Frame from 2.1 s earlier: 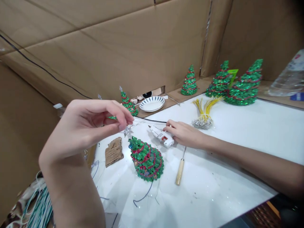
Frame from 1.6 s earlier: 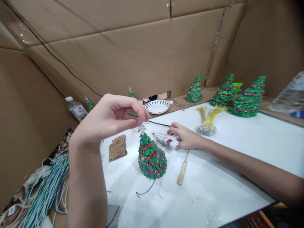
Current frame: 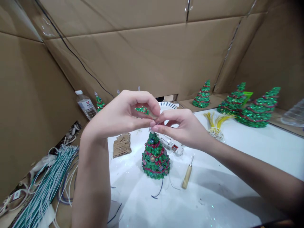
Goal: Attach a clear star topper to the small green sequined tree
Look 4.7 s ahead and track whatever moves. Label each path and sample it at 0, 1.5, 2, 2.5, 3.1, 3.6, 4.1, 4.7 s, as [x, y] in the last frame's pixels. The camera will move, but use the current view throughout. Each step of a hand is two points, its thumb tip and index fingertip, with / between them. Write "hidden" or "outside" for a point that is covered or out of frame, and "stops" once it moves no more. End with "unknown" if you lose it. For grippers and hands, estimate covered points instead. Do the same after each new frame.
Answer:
left hand: [157, 123]/[160, 119] [154, 126]/[152, 125] [154, 125]/[151, 125] [157, 127]/[152, 128] [154, 128]/[150, 130] [155, 129]/[150, 131] [156, 129]/[150, 132] [156, 130]/[144, 136]
right hand: [152, 130]/[152, 129] [155, 131]/[158, 130] [155, 130]/[157, 129] [154, 131]/[157, 131] [154, 131]/[158, 132] [155, 132]/[156, 132] [155, 132]/[162, 134] [153, 131]/[160, 133]

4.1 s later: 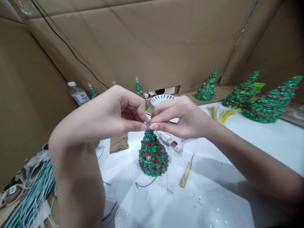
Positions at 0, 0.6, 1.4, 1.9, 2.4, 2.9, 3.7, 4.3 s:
left hand: [151, 127]/[145, 130] [151, 128]/[137, 135] [145, 128]/[133, 137] [143, 128]/[134, 135] [145, 124]/[134, 130] [144, 126]/[134, 134] [141, 128]/[134, 135] [144, 128]/[135, 139]
right hand: [150, 130]/[159, 132] [148, 129]/[156, 131] [148, 128]/[158, 134] [147, 124]/[163, 130] [147, 122]/[162, 128] [147, 126]/[159, 132] stops

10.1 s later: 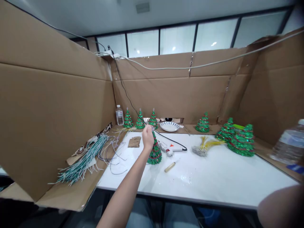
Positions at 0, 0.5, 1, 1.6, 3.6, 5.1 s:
left hand: [152, 125]/[152, 124] [153, 126]/[153, 125] [150, 126]/[149, 124] [150, 126]/[155, 130] [150, 125]/[154, 129] [150, 125]/[151, 126]

